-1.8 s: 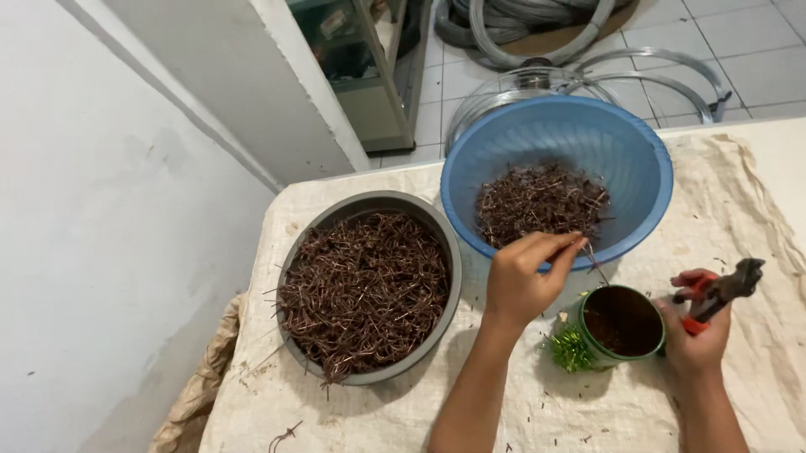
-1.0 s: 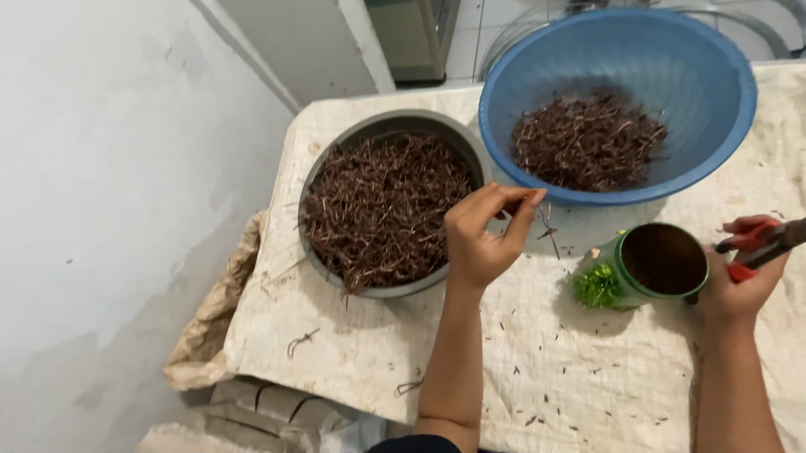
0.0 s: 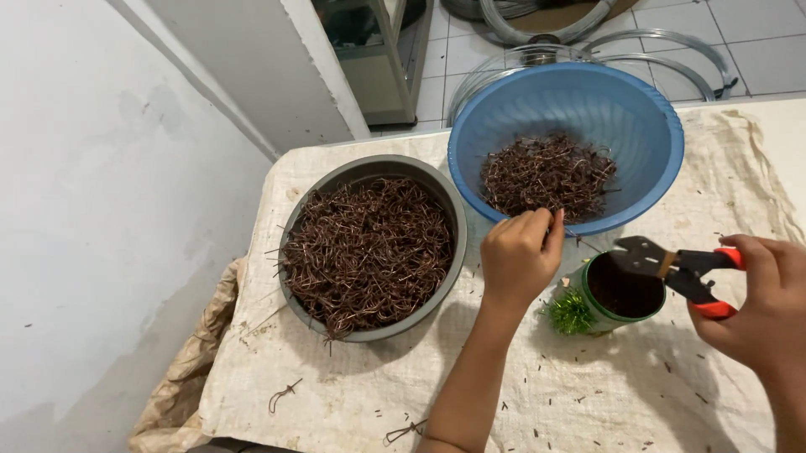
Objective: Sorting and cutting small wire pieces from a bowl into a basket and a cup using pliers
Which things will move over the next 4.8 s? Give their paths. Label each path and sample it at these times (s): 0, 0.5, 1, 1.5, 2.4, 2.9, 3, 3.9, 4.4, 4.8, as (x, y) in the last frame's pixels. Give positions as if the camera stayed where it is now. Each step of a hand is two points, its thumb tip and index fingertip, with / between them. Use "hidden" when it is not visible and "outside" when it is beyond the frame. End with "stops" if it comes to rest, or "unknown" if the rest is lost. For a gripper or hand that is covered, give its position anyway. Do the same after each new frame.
red-handled cutting pliers: (683, 271) (674, 268) (672, 260) (670, 254) (735, 261) (708, 284) (702, 284) (684, 271) (685, 271) (682, 277)
small rusty wire piece: (573, 235) (592, 250) (592, 251) (591, 247) hidden hidden hidden hidden hidden hidden
small rusty wire piece: hidden hidden hidden hidden hidden hidden hidden hidden (335, 194) (406, 197)
left hand: (560, 215)/(550, 237) (573, 229)/(569, 251) (574, 233)/(568, 255) (575, 231)/(568, 256) (528, 190)/(520, 143) (364, 222)/(354, 211) (355, 224)/(346, 212) (354, 220)/(352, 216) (322, 188)/(319, 188) (394, 194)/(391, 182)
right hand: (706, 289)/(730, 241) (728, 277)/(741, 235) (739, 256)/(735, 231) (722, 244)/(738, 251) (682, 271)/(705, 266) (669, 285)/(686, 266) (663, 283)/(680, 263) (641, 283)/(670, 260) stops

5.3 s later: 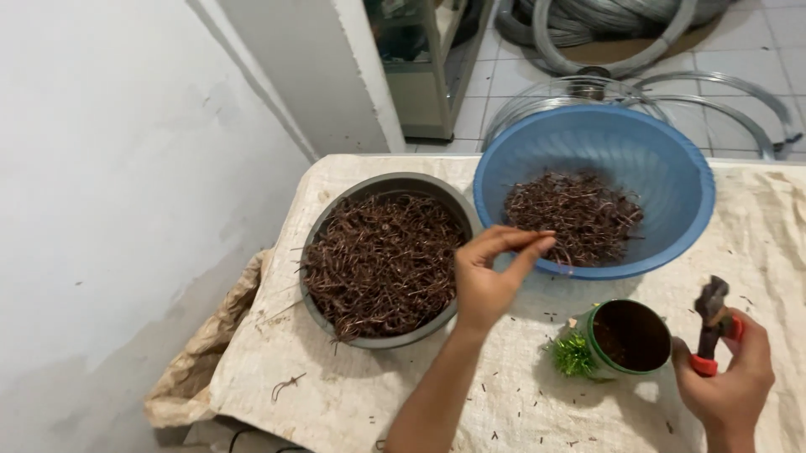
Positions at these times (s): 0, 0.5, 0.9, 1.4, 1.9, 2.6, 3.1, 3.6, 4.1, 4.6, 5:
red-handled cutting pliers: (712, 330) (688, 317) (692, 324) (687, 323) (694, 313) (714, 304) (701, 292) (685, 288) (679, 287) (674, 288) (672, 289)
small rusty wire piece: (563, 252) (628, 290) (626, 297) (613, 296) (616, 301) (640, 305) (623, 282) (613, 270) (612, 273) (605, 271) (603, 268)
left hand: (548, 247)/(545, 237) (616, 265)/(612, 257) (617, 266)/(612, 263) (605, 262)/(602, 266) (609, 264)/(612, 266) (629, 311)/(626, 249) (620, 288)/(615, 279) (611, 285)/(610, 290) (616, 290)/(611, 291) (610, 286)/(603, 297) (608, 283)/(603, 291)
right hand: (678, 341)/(723, 312) (691, 358)/(709, 305) (709, 367)/(725, 309) (698, 361)/(741, 297) (744, 324)/(742, 295) (747, 319)/(759, 289) (742, 310)/(755, 282) (710, 313)/(735, 263) (701, 321)/(732, 258) (713, 307)/(726, 273) (705, 322)/(720, 290)

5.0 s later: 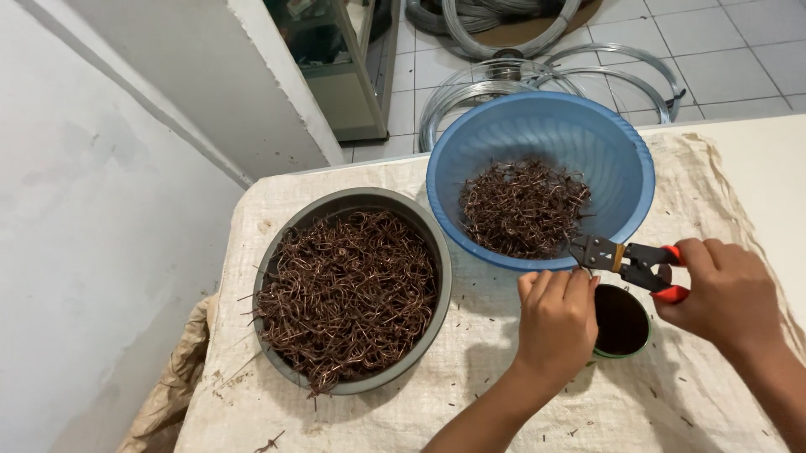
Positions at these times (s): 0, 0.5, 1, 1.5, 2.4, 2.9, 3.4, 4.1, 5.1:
red-handled cutting pliers: (637, 263) (634, 267) (620, 266) (719, 281) (703, 302) (661, 305) (666, 310) (692, 304) (691, 310)
left hand: (593, 280)/(589, 287) (592, 276)/(590, 280) (596, 275)/(594, 277) (568, 264)/(571, 261) outside/(731, 265) (704, 284)/(686, 291) (724, 307)/(688, 307) (472, 290)/(451, 261) (401, 285)/(404, 286)
right hand: (672, 289)/(680, 258) (647, 285)/(674, 275) (626, 281)/(657, 281) (673, 294)/(691, 273) (673, 331)/(711, 278) (640, 372)/(682, 289) (655, 355)/(660, 275) (679, 315)/(694, 308) (687, 330)/(707, 297)

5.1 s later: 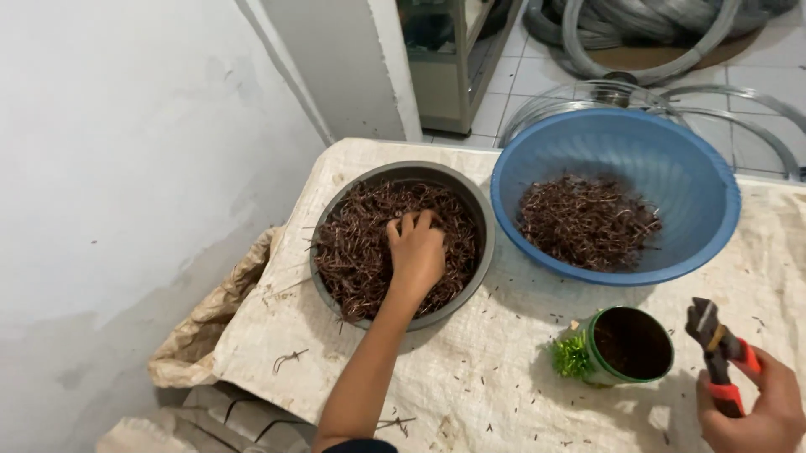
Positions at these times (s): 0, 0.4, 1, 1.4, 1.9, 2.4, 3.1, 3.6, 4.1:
red-handled cutting pliers: (720, 355) (741, 373) (724, 367) (733, 378) (714, 370) (694, 362) hidden hidden (703, 311)
small rusty wire piece: hidden hidden hidden (439, 193) (426, 193) (535, 248) (609, 278) (616, 280) (614, 271)
left hand: (437, 249)/(439, 251) (455, 244)/(449, 238) (451, 240)/(450, 236) (434, 218)/(434, 202) (420, 198)/(423, 185) (529, 238)/(535, 211) (602, 266)/(602, 243) (617, 267)/(610, 246) (620, 252)/(613, 235)
right hand: (710, 374)/(743, 347) (719, 388)/(748, 368) (701, 393)/(732, 373) (707, 392)/(740, 369) unknown

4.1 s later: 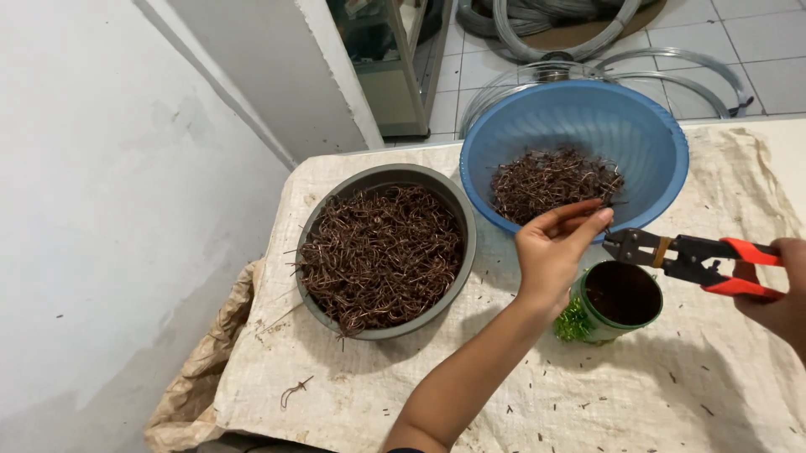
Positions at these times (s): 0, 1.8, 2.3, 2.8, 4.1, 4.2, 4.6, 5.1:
red-handled cutting pliers: (689, 258) hidden hidden (720, 290) (701, 288) (698, 288) (686, 280) (682, 275)
small rusty wire piece: hidden hidden hidden (512, 226) (637, 244) (636, 242) (616, 239) (619, 233)
left hand: (609, 216)/(598, 202) (397, 231)/(408, 229) (403, 222)/(403, 208) (493, 225)/(504, 215) (626, 258)/(634, 240) (627, 259)/(631, 243) (600, 244)/(613, 240) (607, 245)/(615, 241)

